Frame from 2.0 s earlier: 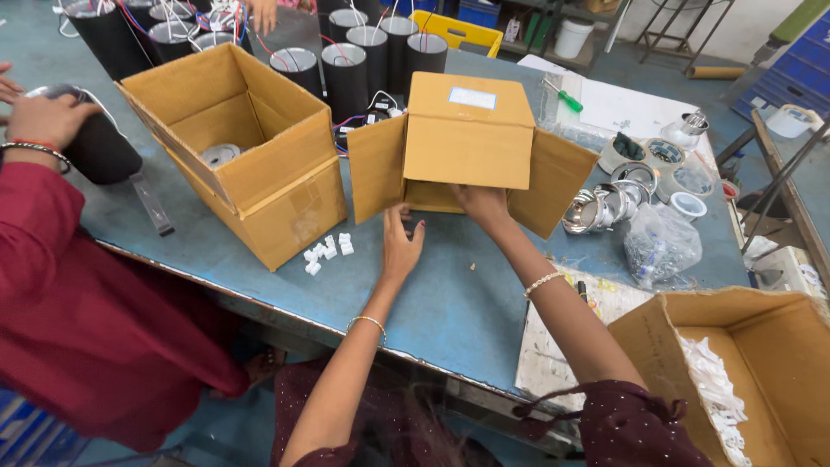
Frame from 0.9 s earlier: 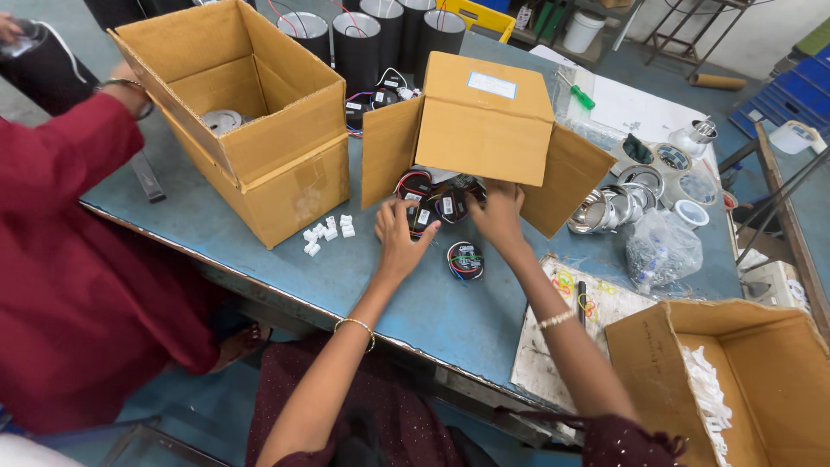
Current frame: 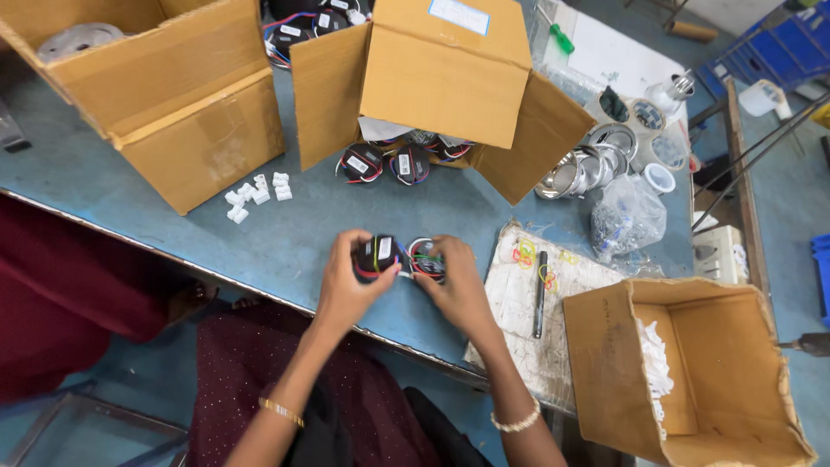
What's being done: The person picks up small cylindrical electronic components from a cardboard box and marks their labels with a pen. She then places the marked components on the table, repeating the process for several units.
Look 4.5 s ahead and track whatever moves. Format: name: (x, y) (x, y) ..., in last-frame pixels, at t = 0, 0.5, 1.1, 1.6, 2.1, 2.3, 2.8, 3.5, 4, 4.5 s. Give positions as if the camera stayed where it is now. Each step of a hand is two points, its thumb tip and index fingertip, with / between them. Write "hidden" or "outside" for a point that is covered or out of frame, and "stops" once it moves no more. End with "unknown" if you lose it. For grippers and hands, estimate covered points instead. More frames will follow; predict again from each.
round black component with green band: (427, 259) (469, 304) (464, 300) (466, 293) (467, 295) (465, 296) (456, 304) stops
round black component with yellow band: (376, 256) (409, 298) (401, 295) (388, 273) (372, 279) (373, 276) (409, 305) (408, 313) stops
black marker pen: (539, 294) (539, 294) (539, 294) (539, 294) (539, 294) (539, 294) (539, 294) (534, 270) (540, 345) (512, 385)
left hand: (392, 267)/(366, 240) (406, 278)/(390, 295) (412, 318)/(401, 268) (366, 256)/(357, 270) (379, 311)/(381, 246) (401, 304)/(361, 228) (450, 317)/(390, 256) (451, 317)/(434, 276) (462, 336)/(478, 293) (470, 412)/(456, 397)
right hand: (416, 278)/(435, 253) (480, 300)/(471, 283) (453, 313)/(478, 274) (457, 315)/(482, 274) (451, 314)/(479, 274) (452, 315)/(476, 279) (453, 328)/(447, 277) (546, 289)/(550, 270) (564, 353)/(556, 347) (507, 387)/(506, 402)

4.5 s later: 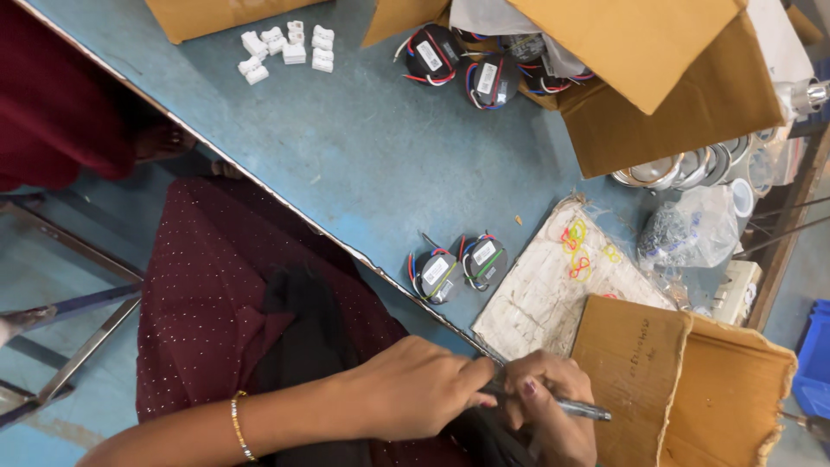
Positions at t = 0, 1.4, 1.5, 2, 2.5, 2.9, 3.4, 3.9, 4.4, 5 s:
black marker pen: (551, 402) (490, 326) (490, 326) (481, 330) stops
left hand: (486, 404)/(472, 378) (431, 312)/(435, 255) stops
right hand: (527, 386)/(513, 393) (446, 293)/(457, 290) (447, 294)/(457, 292) (441, 295)/(454, 293) (440, 294)/(453, 292) (439, 294)/(452, 292) (441, 292)/(453, 290) (440, 292)/(452, 292) (442, 291)/(456, 289) (446, 291)/(460, 289)

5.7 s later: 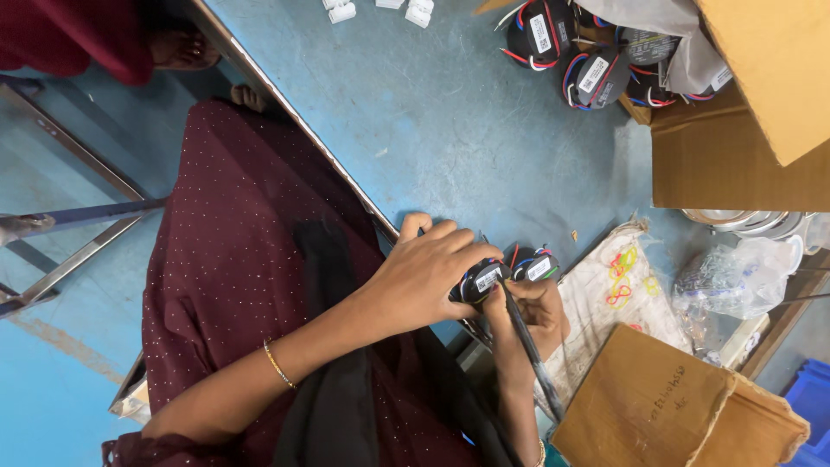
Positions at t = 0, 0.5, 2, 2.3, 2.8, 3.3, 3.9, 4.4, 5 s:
round black component with green band: (536, 269) (536, 269) (534, 275) (535, 275) (533, 276) (533, 275) (544, 278) (550, 212) (545, 182)
round black component with yellow band: (484, 280) (487, 285) (483, 289) (483, 289) (483, 289) (483, 289) (467, 263) (469, 239) (473, 204)
black marker pen: (530, 348) (570, 349) (572, 338) (575, 335) (572, 333) (571, 331) (613, 343) stops
black pen cap: hidden hidden (517, 238) (517, 238) (515, 238) (516, 236) (544, 271) (539, 215) (560, 178)
left hand: (478, 318)/(494, 259) (479, 322)/(499, 255) (545, 260)/(520, 247) (544, 261)/(520, 248) (543, 260)/(521, 247) (543, 260)/(520, 247) (522, 314)/(545, 279) (519, 256)/(552, 218) (534, 193)/(560, 176)
right hand: (494, 286)/(507, 290) (525, 295)/(535, 298) (534, 281)/(547, 285) (537, 279)/(549, 285) (536, 274)/(549, 281) (538, 273)/(552, 281) (600, 291)/(602, 301) (598, 290)/(602, 297) (593, 286)/(599, 294)

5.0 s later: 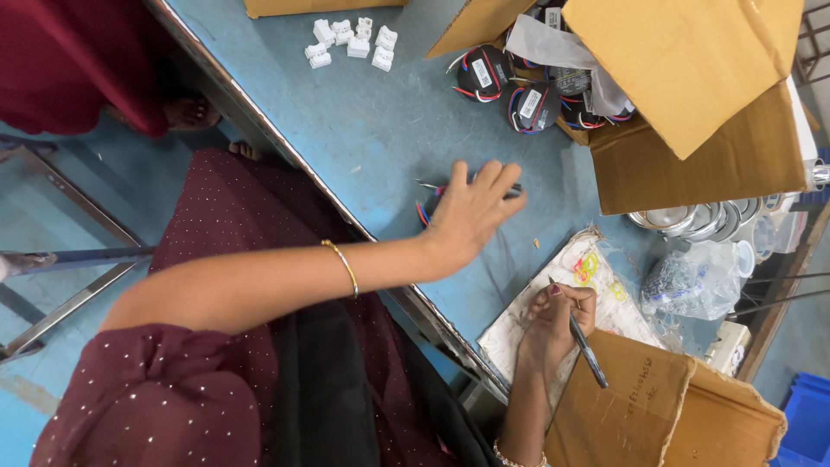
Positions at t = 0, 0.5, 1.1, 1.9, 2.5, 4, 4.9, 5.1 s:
round black component with green band: (490, 185) (439, 96) stops
round black component with yellow band: (436, 208) (395, 136) stops
round black component with red band: (484, 71) (503, 114) (527, 168) (465, 282) (465, 281) (466, 282) (441, 153) (437, 149)
black marker pen: (580, 335) (581, 338) (583, 337) (515, 337) (511, 343) (506, 339) (580, 358) (578, 355)
black pen cap: (512, 192) hidden hidden (467, 243) (468, 245) (467, 247) (458, 111) (540, 85)
left hand: (493, 207)/(512, 190) (496, 115)/(482, 59) (524, 198)/(515, 141) (454, 320)/(483, 273) (463, 311)/(483, 272) (460, 315)/(480, 274) (450, 165)/(454, 133) (522, 154)/(522, 114)
right hand: (557, 287)/(563, 294) (555, 289)/(560, 295) (557, 290)/(561, 295) (470, 297)/(479, 297) (469, 294)/(479, 296) (471, 289)/(480, 293) (555, 308)/(561, 314) (555, 306)/(559, 312)

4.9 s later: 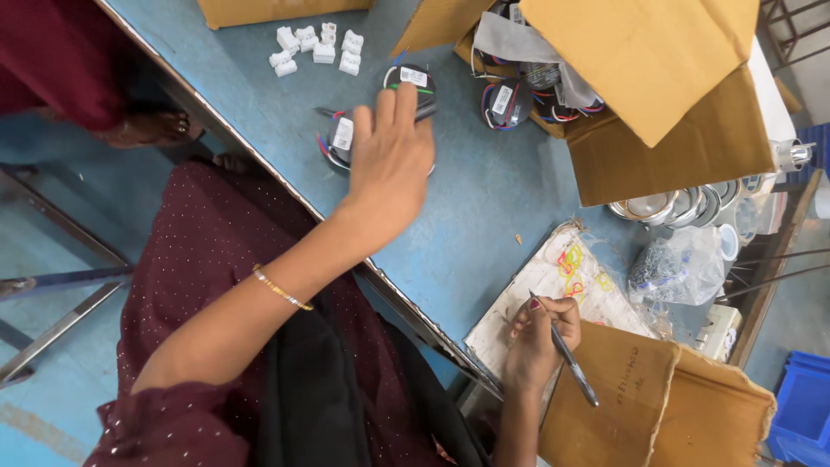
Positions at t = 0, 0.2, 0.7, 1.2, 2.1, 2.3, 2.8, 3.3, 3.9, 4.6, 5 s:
round black component with red band: (507, 102) (507, 102) (513, 162) (448, 282) (444, 277) (444, 277) (445, 278) (446, 278) (445, 276) (413, 185) (410, 190)
black marker pen: (564, 350) (562, 348) (565, 349) (517, 335) (490, 332) (490, 331) (492, 332) (490, 332) (490, 327) (573, 348) (580, 345)
black pen cap: (425, 110) (507, 79) (473, 161) (438, 242) (441, 244) (440, 244) (440, 245) (441, 244) (440, 243) (395, 162) (531, 98)
left hand: (422, 165)/(423, 133) (495, 150)/(492, 109) (491, 170)/(502, 147) (447, 321)/(463, 264) (441, 301)/(458, 260) (440, 301)/(458, 260) (442, 304)/(458, 260) (442, 303)/(459, 258) (442, 308)/(457, 258) (424, 213)/(429, 154) (520, 151)/(533, 105)
right hand: (537, 302)/(544, 308) (538, 300)/(542, 306) (542, 301)/(546, 309) (473, 299)/(478, 299) (446, 290)/(457, 292) (447, 288)/(457, 289) (451, 288)/(461, 290) (450, 285)/(462, 288) (453, 281)/(463, 285) (550, 300)/(556, 306) (555, 297)/(560, 304)

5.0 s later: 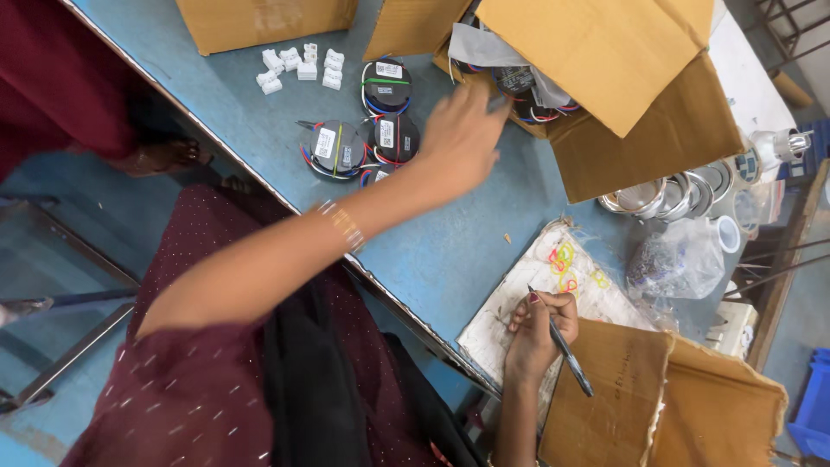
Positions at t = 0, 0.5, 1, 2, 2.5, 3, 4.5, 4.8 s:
round black component with white label: hidden hidden (481, 162) (442, 271) (443, 269) (443, 269) (441, 272) (446, 265)
black marker pen: (562, 342) (568, 348) (568, 347) (502, 311) (491, 315) (487, 317) (483, 315) (521, 319)
black pen cap: (497, 104) (496, 110) (495, 116) (437, 238) (438, 237) (440, 237) (438, 238) (434, 231)
left hand: (490, 154)/(499, 110) (548, 56)/(562, 34) (467, 193)/(496, 140) (436, 307)/(453, 250) (435, 302)/(452, 249) (436, 296)/(452, 249) (435, 303)/(451, 252) (446, 297)/(449, 235)
right hand: (535, 295)/(541, 302) (545, 299)/(549, 306) (541, 297)/(546, 305) (452, 283)/(460, 283) (447, 281)/(457, 281) (447, 279)/(456, 280) (448, 273)/(460, 277) (488, 278)/(494, 282)

